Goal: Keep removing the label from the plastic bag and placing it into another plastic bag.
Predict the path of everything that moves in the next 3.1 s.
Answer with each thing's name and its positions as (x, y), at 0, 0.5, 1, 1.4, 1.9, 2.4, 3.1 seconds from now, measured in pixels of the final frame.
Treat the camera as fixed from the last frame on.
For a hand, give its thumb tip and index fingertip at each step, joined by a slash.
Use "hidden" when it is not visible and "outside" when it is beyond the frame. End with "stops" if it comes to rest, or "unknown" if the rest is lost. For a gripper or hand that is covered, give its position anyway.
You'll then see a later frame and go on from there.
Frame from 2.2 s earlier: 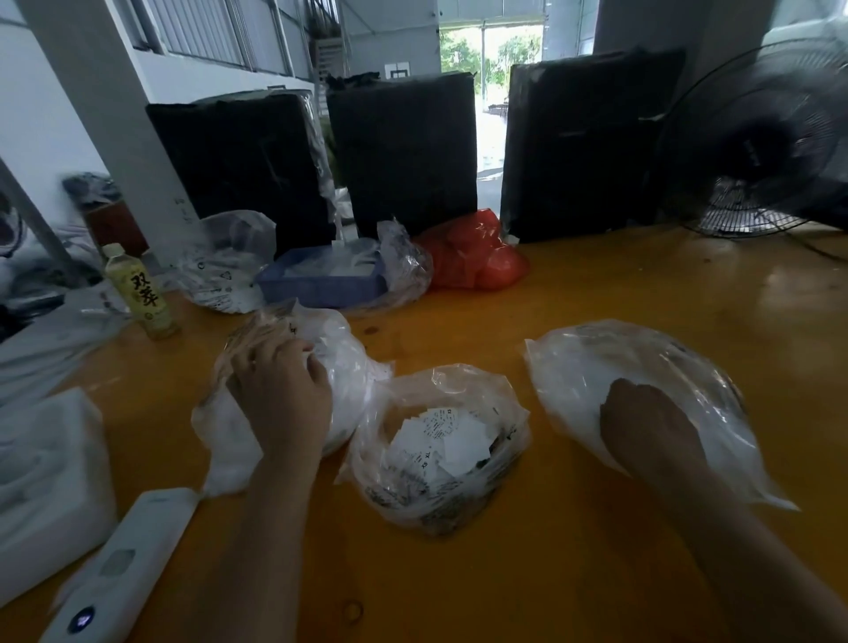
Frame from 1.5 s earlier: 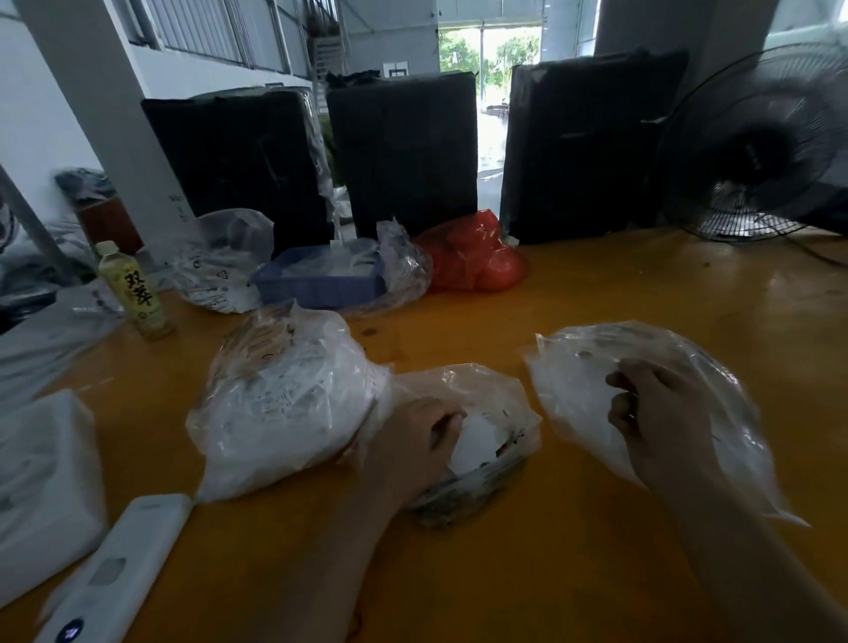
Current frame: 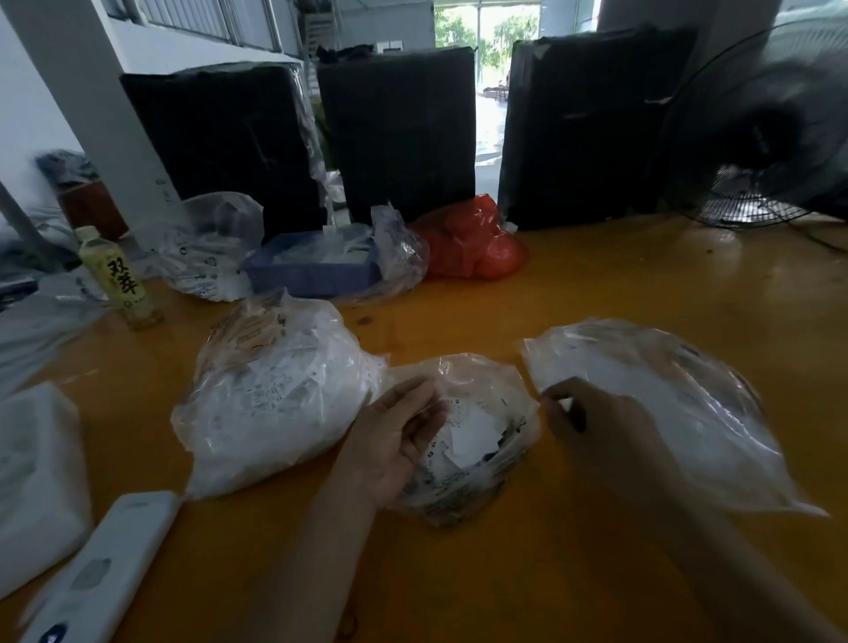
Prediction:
small clear plastic pouch: hidden (432, 416) (417, 411) (436, 413) (443, 416) (448, 415) (451, 421)
white printed label: hidden hidden hidden (489, 395) (496, 392) (487, 401) (477, 411)
left hand: (434, 389)/(439, 385) (438, 394)/(439, 393) (429, 390)/(430, 397) (440, 409)/(436, 398) (443, 408)/(441, 401) (446, 412)/(443, 401) (454, 404)/(447, 399)
right hand: (545, 400)/(536, 393) (459, 410)/(458, 410) (476, 418)/(478, 414) (490, 408)/(502, 395) (510, 388)/(505, 386) (501, 397)/(498, 388) (487, 412)/(489, 393)

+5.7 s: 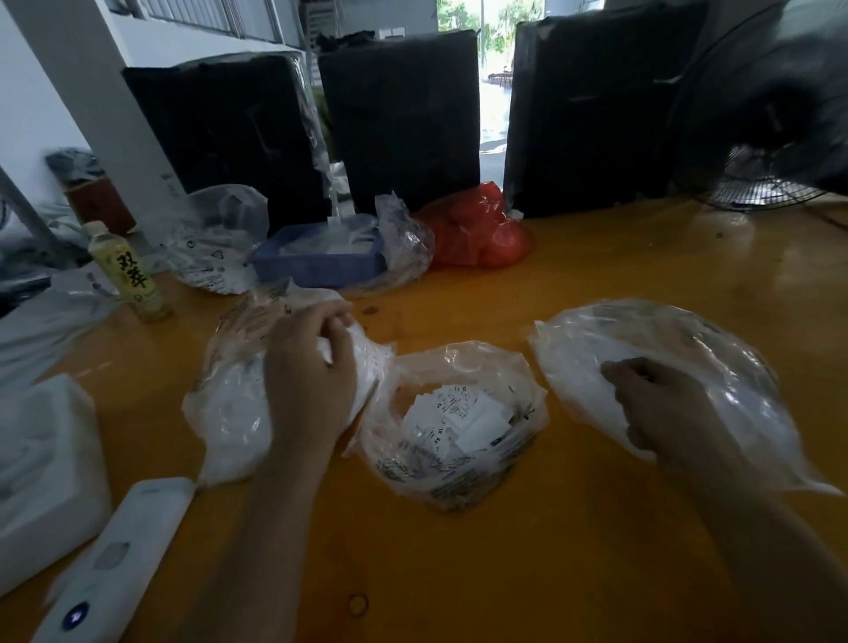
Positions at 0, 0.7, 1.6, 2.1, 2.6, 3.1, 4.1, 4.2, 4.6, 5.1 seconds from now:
small clear plastic pouch: hidden (477, 394) (474, 393) (462, 396) (438, 399) (440, 401) (443, 400) (444, 400) (449, 399) (454, 401)
white printed label: hidden hidden hidden hidden hidden hidden hidden (513, 394) (500, 379) (489, 383)
left hand: (330, 316)/(345, 305) (459, 389)/(472, 390) (468, 389)/(479, 382) (459, 401)/(460, 388) (442, 388)/(441, 378) (445, 390)/(442, 380) (441, 391)/(443, 381) (442, 389)/(445, 382) (447, 390)/(451, 383) (457, 391)/(455, 384)
right hand: (605, 360)/(597, 378) (500, 375)/(482, 381) (491, 377)/(489, 394) (471, 385)/(475, 393) (482, 410)/(470, 400) (493, 400)/(487, 395) (494, 421)/(482, 406) (512, 390)/(501, 379) (521, 379)/(515, 359) (507, 379)/(504, 368)

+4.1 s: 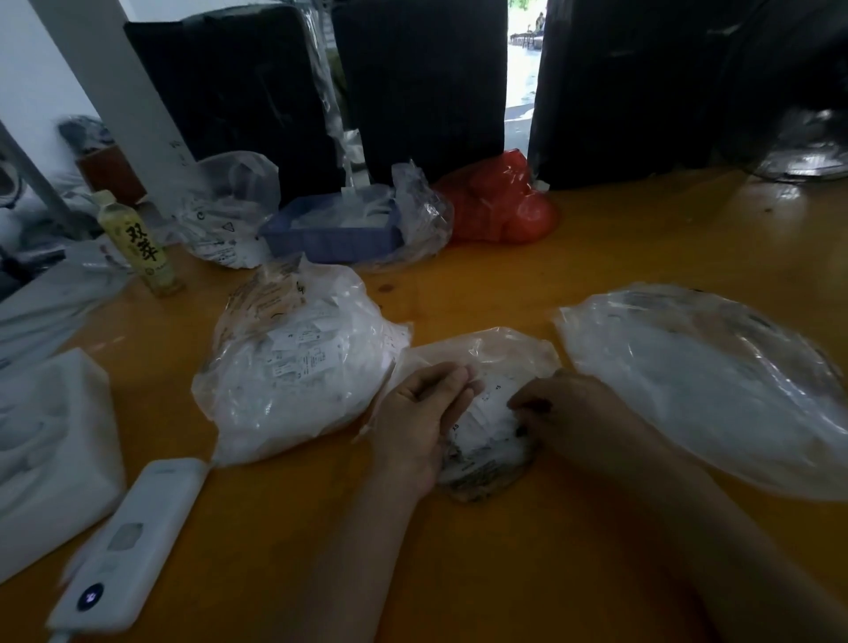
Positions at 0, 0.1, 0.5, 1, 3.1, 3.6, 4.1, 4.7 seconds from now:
small clear plastic pouch: (465, 387) (466, 387) (472, 386) (477, 389) (300, 317) hidden hidden (307, 368)
white printed label: hidden (540, 382) (528, 366) (517, 371) (304, 313) hidden hidden (308, 369)
left hand: (463, 377)/(465, 366) (464, 375)/(467, 368) (470, 376)/(473, 368) (480, 378)/(478, 369) (296, 329)/(268, 306) (312, 339)/(312, 327) (345, 333)/(360, 311) (500, 383)/(504, 362)
right hand: (518, 409)/(505, 392) (539, 377)/(527, 365) (549, 366)/(544, 344) (536, 366)/(533, 355) (656, 350)/(645, 338) unknown

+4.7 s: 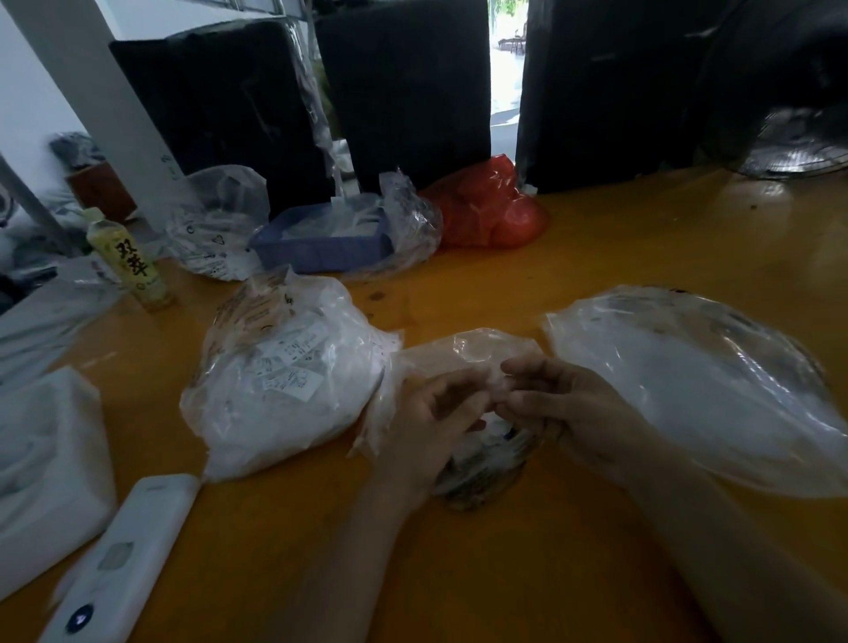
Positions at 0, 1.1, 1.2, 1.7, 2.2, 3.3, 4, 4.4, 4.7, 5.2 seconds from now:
small clear plastic pouch: (494, 386) (448, 392) (450, 391) (448, 388) (450, 386) (472, 387) (474, 387) (479, 401) (479, 414) (463, 369)
white printed label: hidden hidden hidden hidden hidden (502, 362) (495, 372) (490, 384) (483, 414) (464, 368)
left hand: (487, 389)/(491, 369) (445, 369)/(449, 372) (443, 373)/(445, 371) (438, 368)/(447, 368) (432, 368)/(446, 369) (467, 385)/(478, 367) (468, 385)/(477, 370) (471, 382)/(478, 366) (470, 382)/(479, 369) (451, 371)/(448, 344)
right hand: (515, 404)/(503, 374) (485, 390)/(485, 379) (469, 418)/(476, 383) (488, 409)/(491, 406) (490, 404)/(481, 389) (517, 364)/(521, 350) (511, 370)/(511, 357) (505, 380)/(500, 355) (495, 390)/(489, 383) (519, 366)/(522, 359)

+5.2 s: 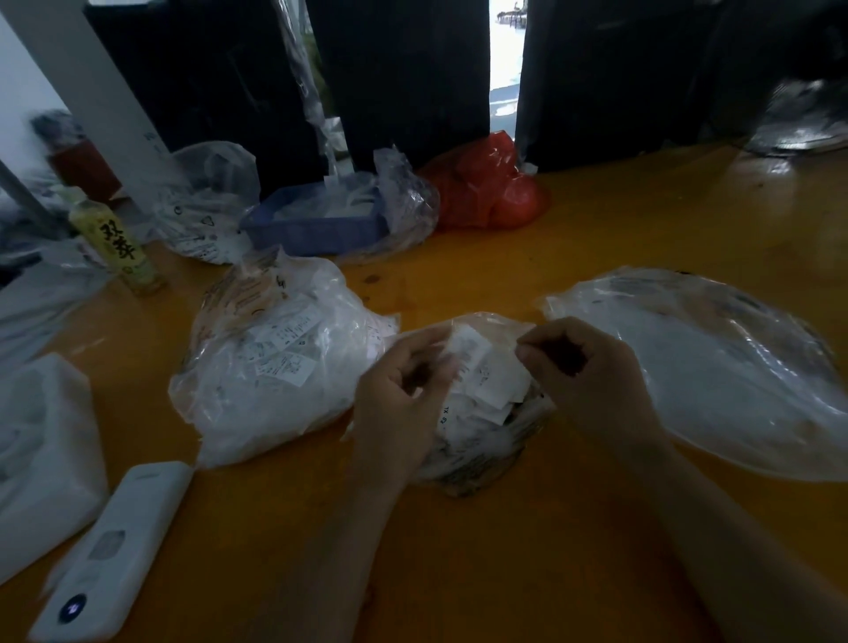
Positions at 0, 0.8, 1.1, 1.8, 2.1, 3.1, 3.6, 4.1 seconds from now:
small clear plastic pouch: (462, 353) hidden hidden (281, 367) stops
white printed label: (464, 351) hidden hidden (282, 368) stops
small clear plastic pouch: hidden hidden hidden hidden (512, 348) (471, 368) (447, 369) (455, 367)
left hand: (450, 355)/(447, 327) (314, 329)/(323, 306) (294, 317)/(310, 288) (445, 368)/(475, 366) (465, 351)/(485, 346) (488, 367)/(484, 364) (439, 351)/(448, 348) (447, 352)/(459, 350)
right hand: (520, 349)/(523, 341) (655, 361)/(638, 351) unknown

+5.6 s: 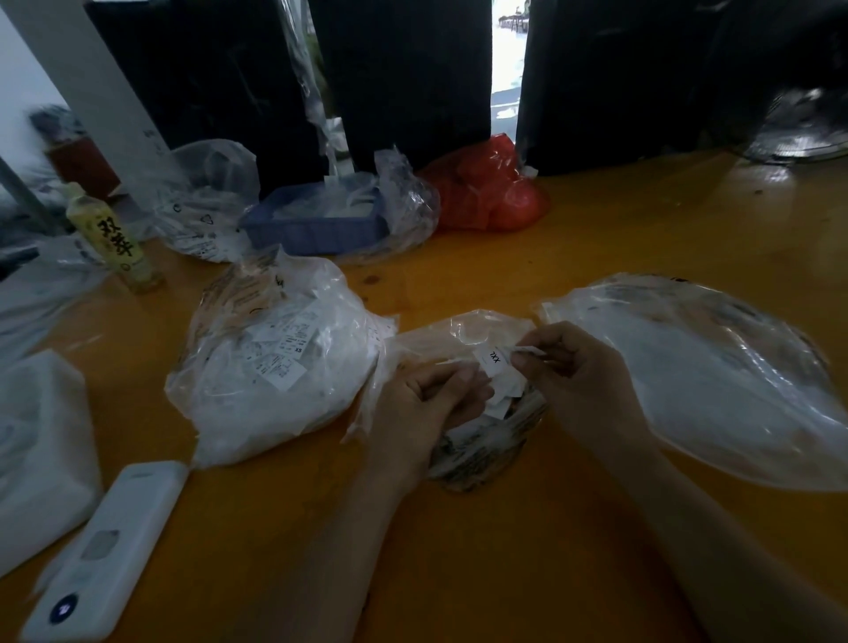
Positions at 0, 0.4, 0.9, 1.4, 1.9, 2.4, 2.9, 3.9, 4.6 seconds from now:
small clear plastic pouch: (469, 374) (472, 380) (480, 391) (477, 396) (342, 298) hidden hidden (275, 366) (275, 366)
white printed label: (501, 359) (498, 373) (490, 393) (479, 401) (345, 295) hidden hidden (275, 366) (275, 366)
small clear plastic pouch: hidden hidden hidden hidden hidden hidden hidden (483, 383) (433, 373)
left hand: (472, 367)/(478, 356) (474, 367)/(481, 359) (474, 367)/(477, 357) (471, 354)/(478, 344) (344, 303)/(332, 265) (306, 333)/(309, 323) (313, 312)/(333, 290) (476, 388)/(466, 356) (442, 364)/(446, 361)
right hand: (514, 355)/(519, 350) (512, 357)/(515, 349) (503, 372)/(504, 364) (485, 379)/(479, 369) (581, 334)/(578, 321) (656, 354)/(641, 365) (627, 335)/(629, 334) (493, 383)/(499, 346) (479, 417)/(488, 384)

